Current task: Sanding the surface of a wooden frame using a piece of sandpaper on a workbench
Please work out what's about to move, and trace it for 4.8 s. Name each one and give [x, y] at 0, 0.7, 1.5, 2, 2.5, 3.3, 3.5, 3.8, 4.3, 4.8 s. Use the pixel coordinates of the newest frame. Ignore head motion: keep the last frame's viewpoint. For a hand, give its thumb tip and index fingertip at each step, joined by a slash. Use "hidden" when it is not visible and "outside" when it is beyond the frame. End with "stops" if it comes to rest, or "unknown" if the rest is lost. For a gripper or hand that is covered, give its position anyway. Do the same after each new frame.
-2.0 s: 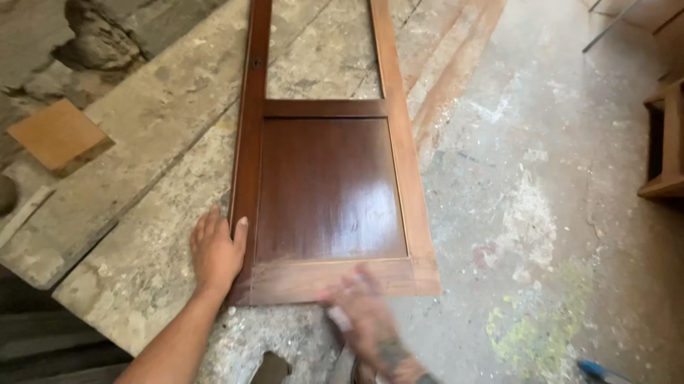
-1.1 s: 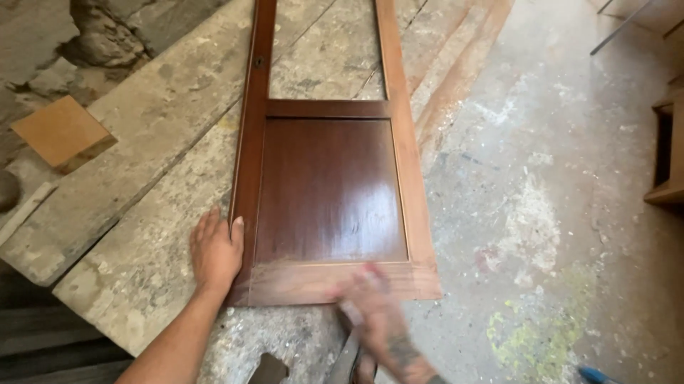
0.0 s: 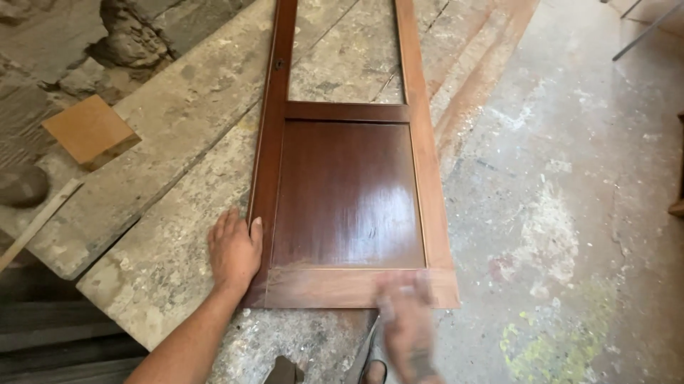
small folded piece of sandpaper: [395, 295] [348, 301] [470, 333] [544, 353] [461, 356] [348, 310] [409, 301] [387, 305] [405, 290] [351, 303]
left hand: [257, 221]/[240, 216] [256, 221]/[242, 221] [325, 267]/[317, 238] [529, 341]/[513, 323] [466, 347]/[466, 337] [374, 303]/[379, 288] [437, 297]/[438, 279] [420, 299]/[420, 283] [435, 294]/[437, 274] [386, 290]/[388, 276]
right hand: [380, 297]/[381, 279] [338, 302]/[323, 296] unknown

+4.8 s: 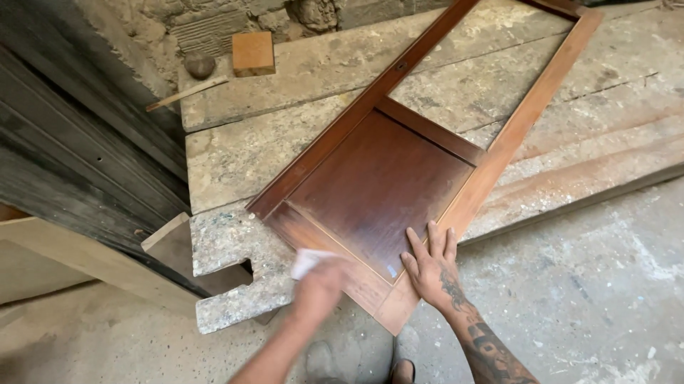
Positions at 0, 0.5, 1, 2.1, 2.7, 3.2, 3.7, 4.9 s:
small folded piece of sandpaper: [314, 265] [321, 272] [357, 289] [329, 295] [297, 267] [302, 272] [354, 302] [284, 249]
left hand: [347, 277]/[357, 269] [353, 282]/[356, 280] [377, 300]/[389, 290] [355, 308]/[365, 298] [332, 286]/[341, 276] [336, 291]/[336, 286] [368, 325]/[381, 320] [319, 267]/[327, 258]

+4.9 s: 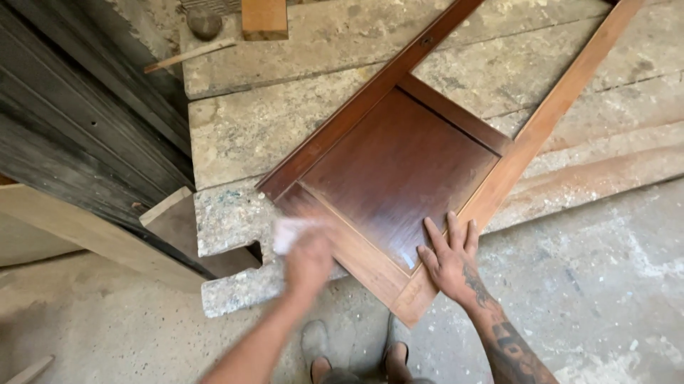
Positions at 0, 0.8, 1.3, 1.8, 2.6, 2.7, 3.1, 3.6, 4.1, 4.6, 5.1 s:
small folded piece of sandpaper: [296, 235] [289, 224] [269, 208] [264, 200] [367, 271] [310, 235] [349, 261] [382, 328] [372, 327] [391, 323] [376, 334]
left hand: [332, 255]/[340, 247] [319, 234]/[329, 239] [302, 206]/[308, 213] [297, 204]/[307, 193] [385, 293]/[397, 280] [341, 250]/[348, 241] [366, 282]/[380, 266] [382, 328]/[392, 323] [350, 309]/[349, 272] [359, 325]/[354, 292] [351, 355]/[352, 315]
right hand: [423, 253]/[427, 225] [423, 251]/[429, 225] [422, 253]/[428, 225] [422, 251]/[427, 224] [426, 248]/[426, 225] [427, 247]/[426, 225] [425, 249]/[424, 225] [399, 277]/[417, 242] [384, 351]/[377, 322] [384, 334]/[387, 301] [375, 335]/[371, 312]

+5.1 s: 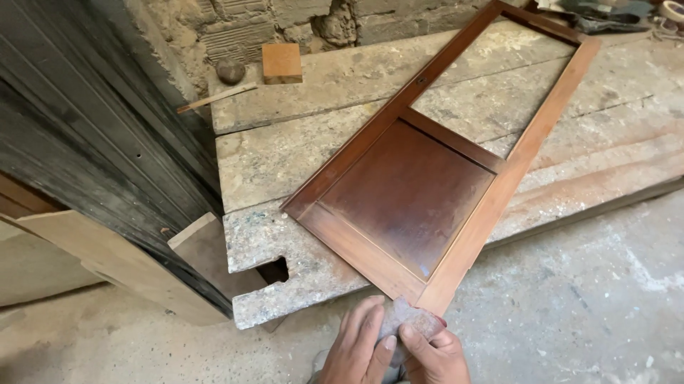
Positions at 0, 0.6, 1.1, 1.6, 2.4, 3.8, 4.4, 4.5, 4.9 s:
small folded piece of sandpaper: [407, 325] [429, 337] [423, 308] [416, 290] [414, 287] [424, 297] [402, 280] [430, 302] [469, 309]
left hand: [391, 339]/[386, 306] [401, 323]/[404, 313] [352, 207]/[346, 206] [358, 208]/[348, 201] stops
right hand: [404, 330]/[397, 311] [418, 331]/[425, 343] [425, 326]/[423, 297] [413, 303]/[415, 283] [413, 301]/[413, 280] [417, 308]/[417, 283] [401, 296]/[402, 278] [426, 313]/[422, 291] [467, 307]/[462, 297]

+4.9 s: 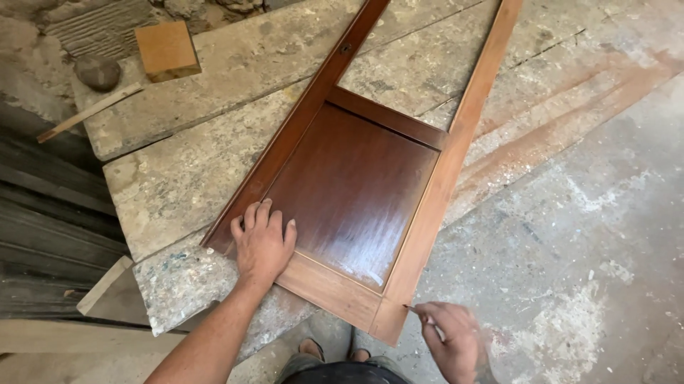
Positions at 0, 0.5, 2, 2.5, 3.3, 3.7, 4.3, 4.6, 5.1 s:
small folded piece of sandpaper: [425, 317] [418, 259] [409, 265] [401, 301] [371, 296] [379, 296] [367, 293] [358, 291] [398, 313]
right hand: [423, 315]/[417, 305] [395, 297]/[382, 289] [393, 299]/[378, 299] [398, 302]/[385, 296] [365, 300]/[369, 294] [376, 304]/[373, 296] [364, 301]/[366, 300] [361, 299]/[361, 298] [395, 317]/[388, 305]

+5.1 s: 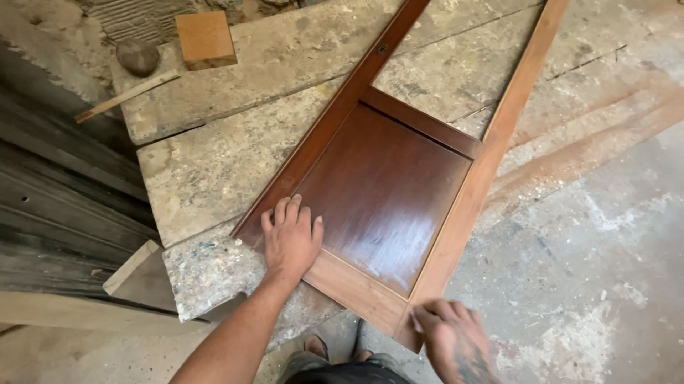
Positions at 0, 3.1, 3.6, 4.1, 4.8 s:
small folded piece of sandpaper: [421, 319] [278, 238] [304, 217] [250, 242] [294, 252]
left hand: [320, 219]/[309, 214] [243, 206]/[253, 206] [244, 208]/[254, 207] [245, 204]/[254, 203] [247, 206]/[252, 215]
right hand: [419, 322]/[411, 311] [290, 249]/[280, 229] [311, 214]/[285, 217] [254, 259]/[243, 238] [282, 256]/[279, 249]

